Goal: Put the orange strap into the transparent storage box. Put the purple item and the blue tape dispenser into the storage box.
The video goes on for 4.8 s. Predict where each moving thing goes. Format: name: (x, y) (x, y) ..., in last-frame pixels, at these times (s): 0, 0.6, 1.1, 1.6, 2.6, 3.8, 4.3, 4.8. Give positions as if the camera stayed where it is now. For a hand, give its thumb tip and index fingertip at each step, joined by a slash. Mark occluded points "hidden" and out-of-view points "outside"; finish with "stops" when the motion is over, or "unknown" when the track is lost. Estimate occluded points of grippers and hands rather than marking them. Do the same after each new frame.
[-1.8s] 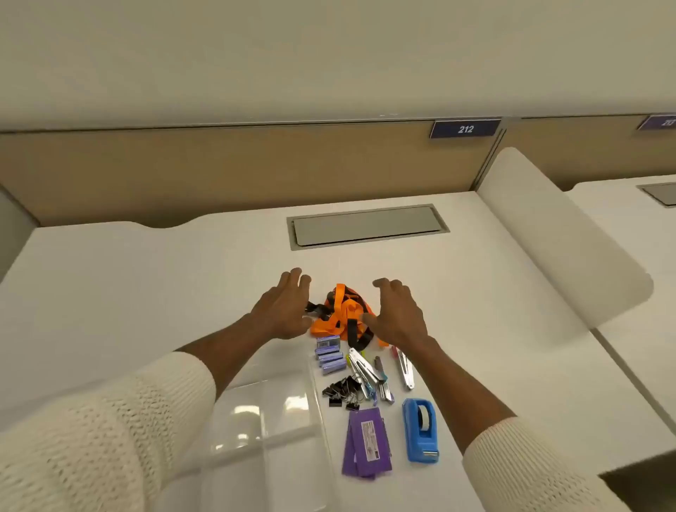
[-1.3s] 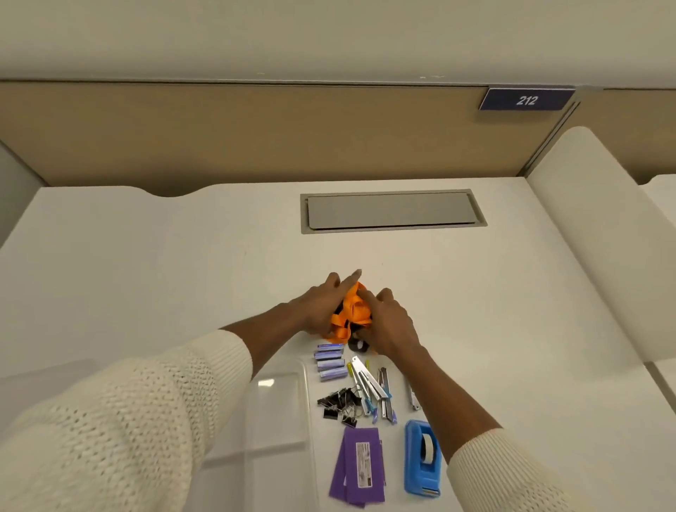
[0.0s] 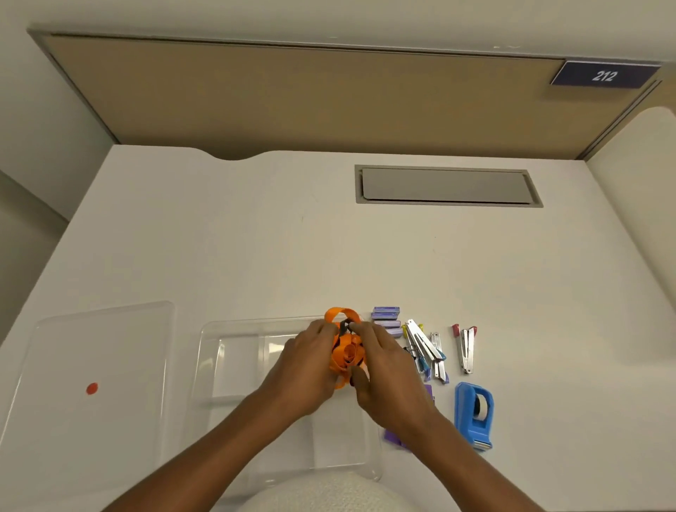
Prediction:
orange strap: (345, 346) (339, 351) (336, 355) (341, 356) stops
small purple staple boxes: (387, 321) (387, 321) (387, 321) (387, 321) (384, 317) (294, 360) stops
flat purple case: (395, 433) (395, 433) (395, 433) (395, 433) (395, 433) hidden (426, 422) (426, 432)
left hand: (343, 370)/(342, 340) (327, 360)/(331, 368) (326, 381)/(334, 374) (333, 370)/(341, 363) (273, 421)/(236, 367) (282, 416)/(247, 383) (424, 457)/(428, 394) (409, 462)/(430, 400)
right hand: (350, 370)/(346, 332) (362, 365)/(351, 366) (356, 347)/(336, 337) (353, 336)/(343, 339) (383, 332)/(377, 299) (362, 378)/(365, 361) (459, 420)/(500, 403) (452, 422)/(492, 394)

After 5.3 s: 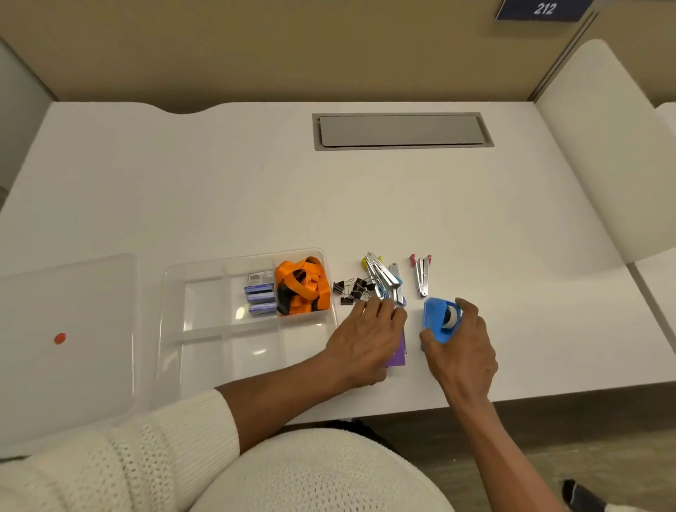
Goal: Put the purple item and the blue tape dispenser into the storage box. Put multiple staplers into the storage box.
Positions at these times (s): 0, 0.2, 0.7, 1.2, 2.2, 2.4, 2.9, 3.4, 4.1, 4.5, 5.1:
flat purple case: (396, 346) (378, 334) (267, 367) (267, 362) (261, 369) stops
blue tape dispenser: (440, 319) (433, 314) (311, 340) (302, 348) (310, 350) stops
bunch of blue-tipped metal staplers: (382, 277) (382, 277) (382, 277) (382, 277) (385, 277) (384, 277) (385, 273) (387, 263) (206, 284) (197, 361) (203, 365)
bunch of pink-tipped metal staplers: (421, 274) (421, 274) (421, 274) (421, 274) (421, 274) (415, 269) (418, 270) (425, 272) (302, 289) (216, 333) (219, 345)
left hand: (379, 367)/(397, 313) (375, 364)/(378, 292) (275, 400)/(271, 331) (275, 392)/(273, 337) (359, 260)/(387, 253) (370, 267)/(384, 260) (366, 258)/(375, 255) (369, 254)/(374, 253) (212, 296)/(193, 300) (191, 377)/(174, 375) (192, 374)/(172, 375)
right hand: (424, 331)/(459, 306) (412, 322)/(450, 294) (292, 353)/(310, 311) (298, 356)/(305, 320) (387, 295)/(403, 259) (410, 297)/(414, 268) (404, 288)/(422, 277) (418, 284)/(427, 276) (293, 303)/(307, 297) (203, 349)/(213, 347) (197, 358)/(214, 355)

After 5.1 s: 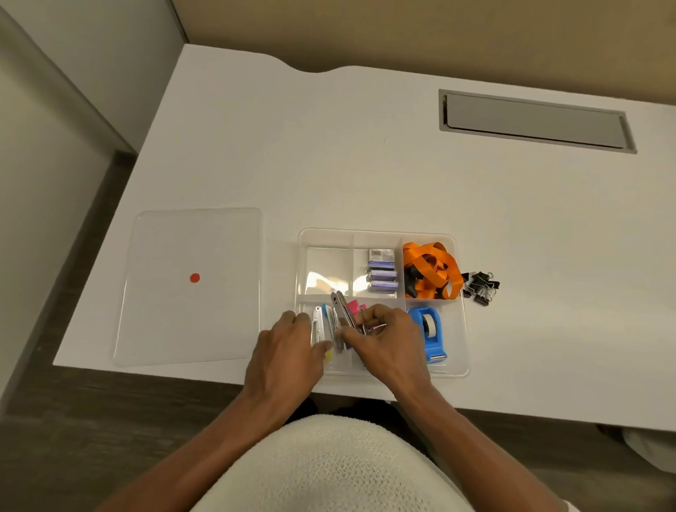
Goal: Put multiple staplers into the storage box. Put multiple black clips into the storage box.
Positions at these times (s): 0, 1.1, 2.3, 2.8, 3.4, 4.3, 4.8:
bunch of pink-tipped metal staplers: (350, 315) (333, 328) stops
bunch of black binder clips: (472, 286) (472, 286) hidden hidden (461, 231) (369, 267) (356, 275)
bunch of black binder clips: (487, 288) (487, 288) (505, 288) (505, 289) (502, 286) (513, 283) (548, 282)
left hand: (331, 338)/(310, 335) (293, 322)/(282, 331) (464, 289)/(483, 275) (481, 283)/(488, 284) (478, 235)/(475, 231) (394, 265)/(388, 259) (382, 273)/(376, 268)
right hand: (340, 325)/(351, 325) (393, 311)/(403, 302) (501, 299)/(507, 279) (507, 298)/(506, 279) (504, 298)/(512, 286) (506, 301)/(510, 282) (542, 295)/(547, 274)

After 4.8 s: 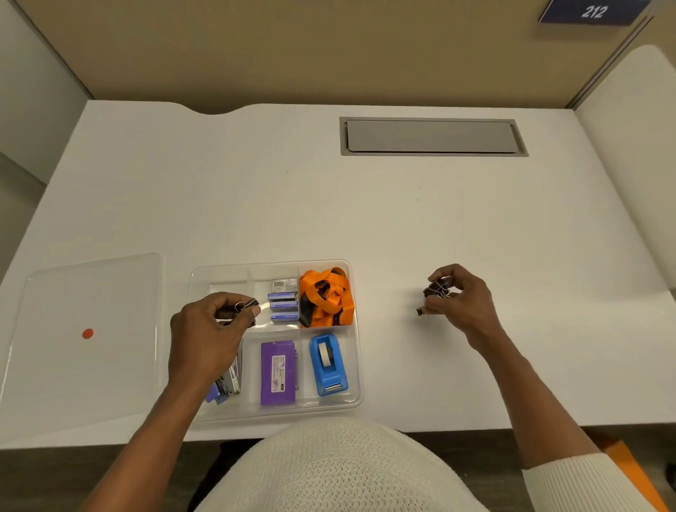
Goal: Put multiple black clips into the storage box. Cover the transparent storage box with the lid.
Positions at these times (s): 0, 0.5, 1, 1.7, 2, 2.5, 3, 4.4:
bunch of black binder clips: (436, 291) (312, 277) (220, 288) (226, 293) stops
clear lid with red dot: (88, 334) (88, 334) (88, 334) (88, 334) (86, 333) (73, 333) (165, 300) (270, 331)
left hand: (255, 306)/(251, 302) (221, 313)/(219, 311) (170, 328)/(166, 325) (45, 353)/(8, 348) (56, 353)/outside (44, 345)/outside (126, 298)/(72, 269) (270, 308)/(258, 251)
right hand: (432, 305)/(432, 284) (301, 300)/(300, 267) (203, 312)/(200, 283) (118, 325)/(132, 299) (99, 366)/(145, 321) (32, 364)/(108, 316) (191, 350)/(228, 327) (273, 412)/(292, 442)

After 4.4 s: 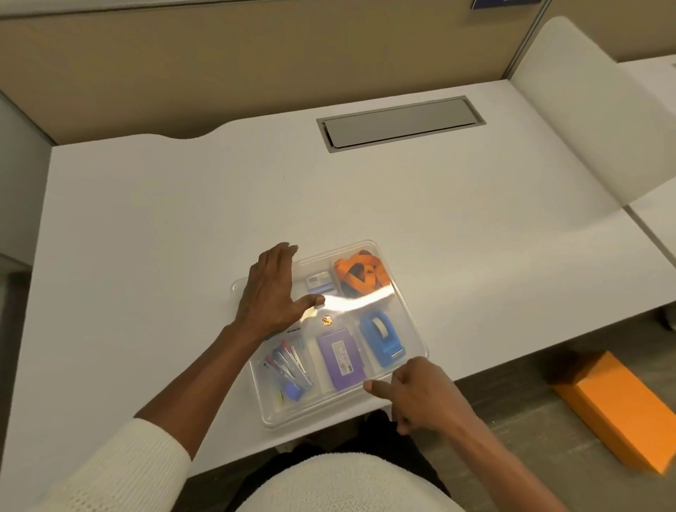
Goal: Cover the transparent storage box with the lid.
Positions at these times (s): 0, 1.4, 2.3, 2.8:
left hand: (324, 297)/(296, 250) (310, 335)/(255, 292) (324, 344)/(272, 300) (324, 343)/(271, 300)
right hand: (364, 384)/(391, 403) (352, 330)/(369, 276) (349, 329)/(370, 271) (348, 329)/(367, 271)

